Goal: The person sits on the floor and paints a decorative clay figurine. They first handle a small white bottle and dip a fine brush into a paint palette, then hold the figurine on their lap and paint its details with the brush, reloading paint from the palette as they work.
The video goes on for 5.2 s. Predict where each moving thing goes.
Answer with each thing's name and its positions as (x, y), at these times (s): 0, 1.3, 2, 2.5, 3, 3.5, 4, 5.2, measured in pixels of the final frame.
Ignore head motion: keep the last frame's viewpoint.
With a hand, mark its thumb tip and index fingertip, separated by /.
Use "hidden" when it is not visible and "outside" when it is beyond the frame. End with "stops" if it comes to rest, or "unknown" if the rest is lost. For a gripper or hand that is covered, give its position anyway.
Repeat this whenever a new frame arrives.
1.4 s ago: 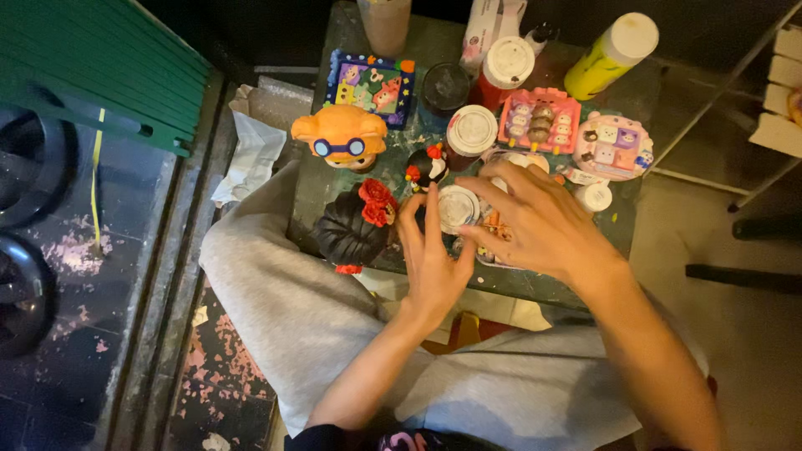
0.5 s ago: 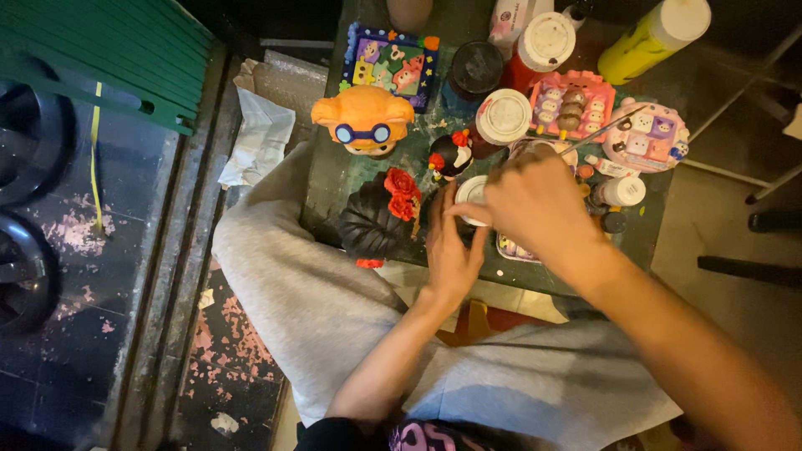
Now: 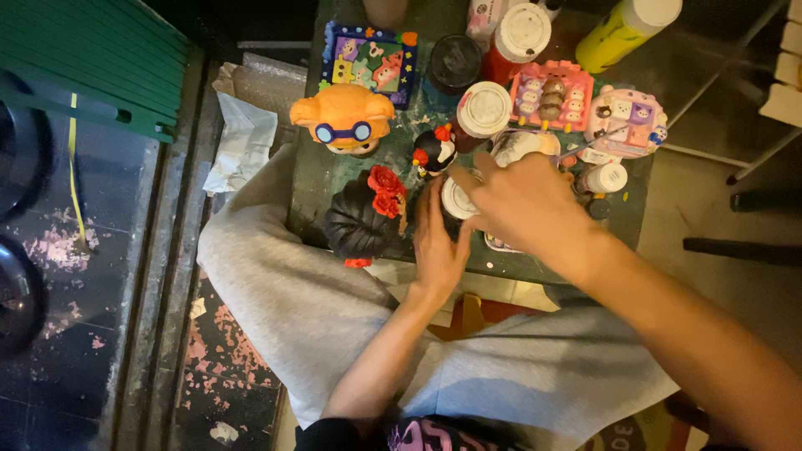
fine paintbrush: (591, 140) (565, 157) hidden hidden (612, 175) (585, 271) (565, 343) (564, 370)
crumpled tissue: hidden hidden hidden hidden hidden (470, 234) (520, 308) (486, 308)
left hand: (473, 214)/(435, 172) (468, 218)/(442, 169) (475, 209)/(446, 159) (480, 210)/(448, 159) (486, 227)/(428, 173) (478, 236)/(474, 227) (503, 324)/(498, 315) (474, 313)/(444, 290)
right hand: (464, 230)/(456, 160) (451, 219)/(478, 191) (436, 203)/(489, 189) (452, 218)/(500, 187) (460, 229)/(500, 163) (750, 349)/(655, 300) (662, 402)/(581, 366) (582, 380)/(586, 376)

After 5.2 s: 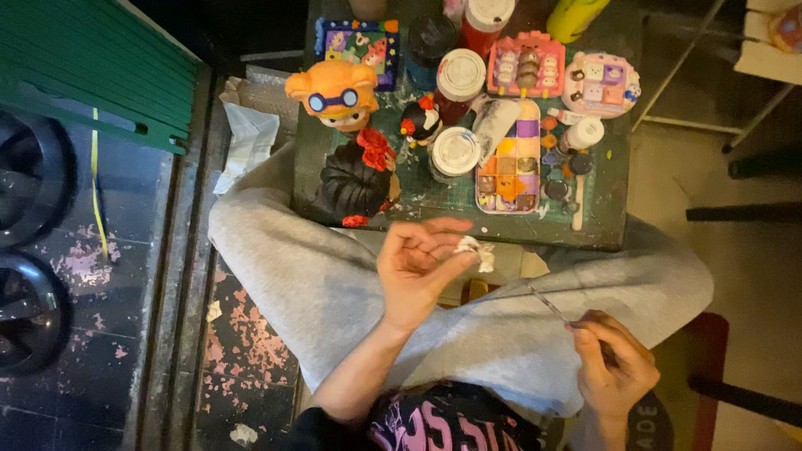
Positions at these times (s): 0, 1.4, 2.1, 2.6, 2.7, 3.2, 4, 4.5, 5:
fine paintbrush: (560, 316) outside outside outside outside (536, 238) (530, 278) (547, 289) (541, 305)
crumpled tissue: (476, 252) (489, 259) (476, 252) (466, 247) (464, 240) (435, 209) (474, 249) (486, 258) (489, 267)
left hand: (465, 259)/(436, 238) (494, 263)/(494, 253) (481, 236)/(491, 230) (476, 253)/(454, 244) (469, 245)/(451, 236) (416, 231)/(430, 204) (467, 258)/(480, 230) (469, 258)/(482, 242) (475, 263)/(485, 254)
right hand: (578, 323)/(581, 318) outside outside outside outside (552, 251)/(548, 243) (531, 280)/(535, 267) (533, 282)/(539, 271) (530, 300)/(529, 296)

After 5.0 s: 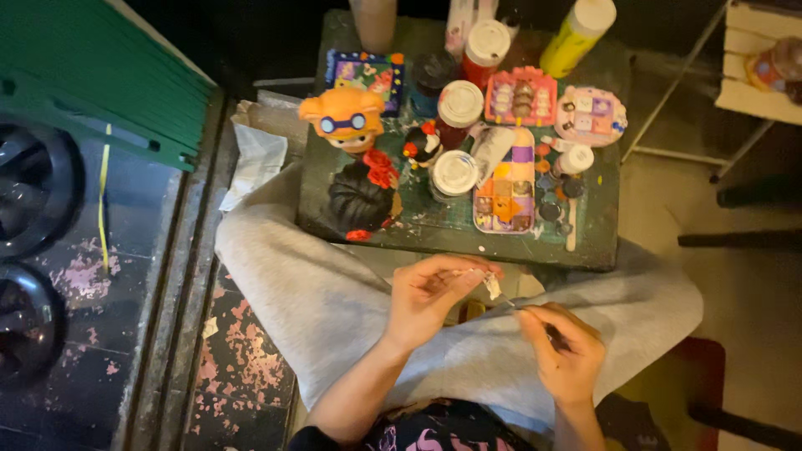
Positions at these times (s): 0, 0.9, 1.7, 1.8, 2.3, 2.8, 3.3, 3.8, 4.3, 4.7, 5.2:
fine paintbrush: (536, 321) (588, 270) (566, 252) (563, 249) (559, 273) (539, 265) (527, 253) (625, 134) (610, 195) (598, 247) (550, 292)
crumpled tissue: (486, 281) (485, 244) hidden hidden hidden hidden hidden hidden hidden hidden hidden
small white paint bottle: (570, 162) (570, 162) (529, 228) (509, 258) (494, 301) (486, 309) (488, 286) (490, 256) (472, 247) (469, 255) (471, 256)
small white bottle cap: (580, 157) (580, 157) (549, 226) (521, 258) (506, 293) (500, 296) (501, 277) (579, 151) (567, 154) stops
left hand: (473, 277)/(482, 269) (481, 243)/(488, 227) (520, 261)/(494, 218) (522, 273)/(502, 235) (503, 331)/(517, 304) (488, 341)/(493, 325) (498, 317)/(492, 301) (510, 283)/(489, 256) (493, 272)/(479, 235) stops
right hand: (526, 316)/(525, 312) (592, 278)/(585, 292) (542, 242)/(571, 224) (516, 272)/(556, 263) (512, 312)/(554, 289) (508, 314)/(541, 280) (503, 294)/(525, 261) (561, 147)/(586, 134) (637, 168)/(620, 201) (604, 258)/(608, 257) (578, 326)/(571, 308)

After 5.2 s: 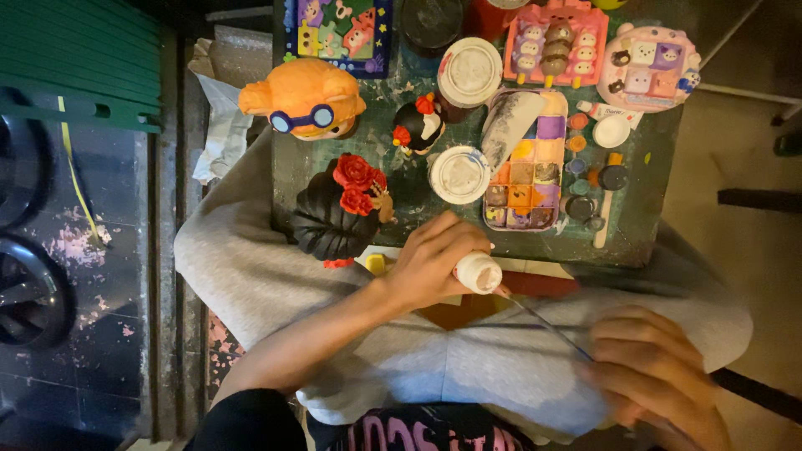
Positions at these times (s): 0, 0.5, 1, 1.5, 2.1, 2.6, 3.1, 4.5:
fine paintbrush: (574, 346) (537, 314) (540, 307) (662, 251) (578, 224) (568, 219) (568, 220) (572, 208)
left hand: (498, 294)/(484, 249) (493, 287)/(484, 250) (496, 289)/(483, 248) (498, 290)/(473, 249) (507, 307)/(487, 266) stops
right hand: (608, 403)/(599, 370) (525, 326)/(531, 311) (535, 304)/(535, 296) (722, 244)/(675, 268) (587, 224)/(578, 222) (576, 221)/(569, 220) (577, 220)/(569, 218) (579, 204)/(575, 202)

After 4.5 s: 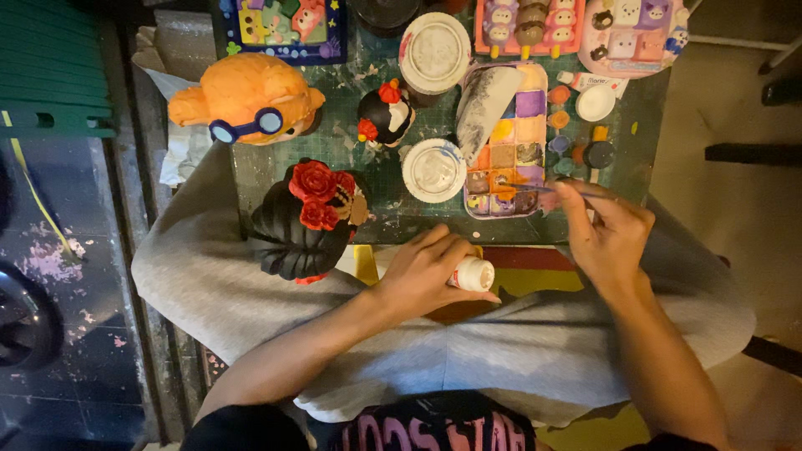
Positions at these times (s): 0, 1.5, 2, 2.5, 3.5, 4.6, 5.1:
right hand: (564, 186)/(560, 183) (560, 197)/(554, 196) (562, 202)/(558, 193) (565, 222)/(556, 200) (563, 217)/(556, 197) (561, 213)/(552, 197) (561, 207)/(558, 193)

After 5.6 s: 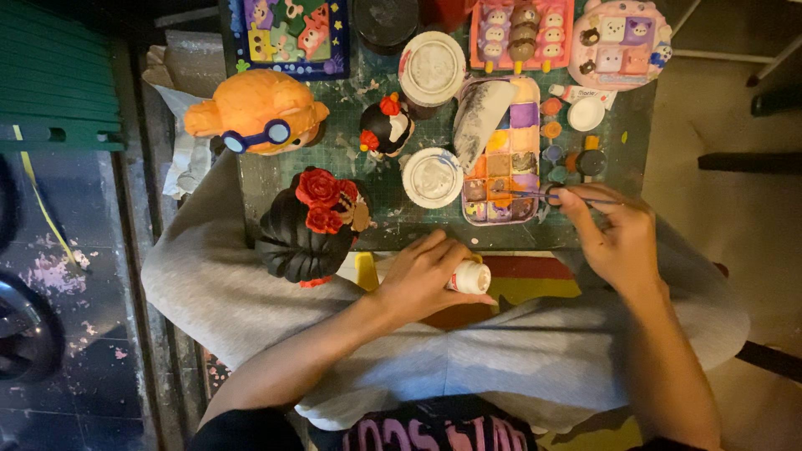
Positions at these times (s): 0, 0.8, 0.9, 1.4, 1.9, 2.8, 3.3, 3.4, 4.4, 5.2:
fine paintbrush: (559, 198) (568, 191) (566, 189) (567, 187) (567, 189) (555, 206) (555, 205) (551, 210) (545, 219) (548, 210)
right hand: (564, 198)/(562, 193) (576, 195)/(571, 186) (576, 193)/(572, 188) (574, 188)/(571, 184) (574, 194)/(569, 184) (559, 209)/(558, 205) (556, 213)/(555, 206) (556, 213)/(555, 204) (555, 234)/(540, 213) (558, 220)/(548, 208)

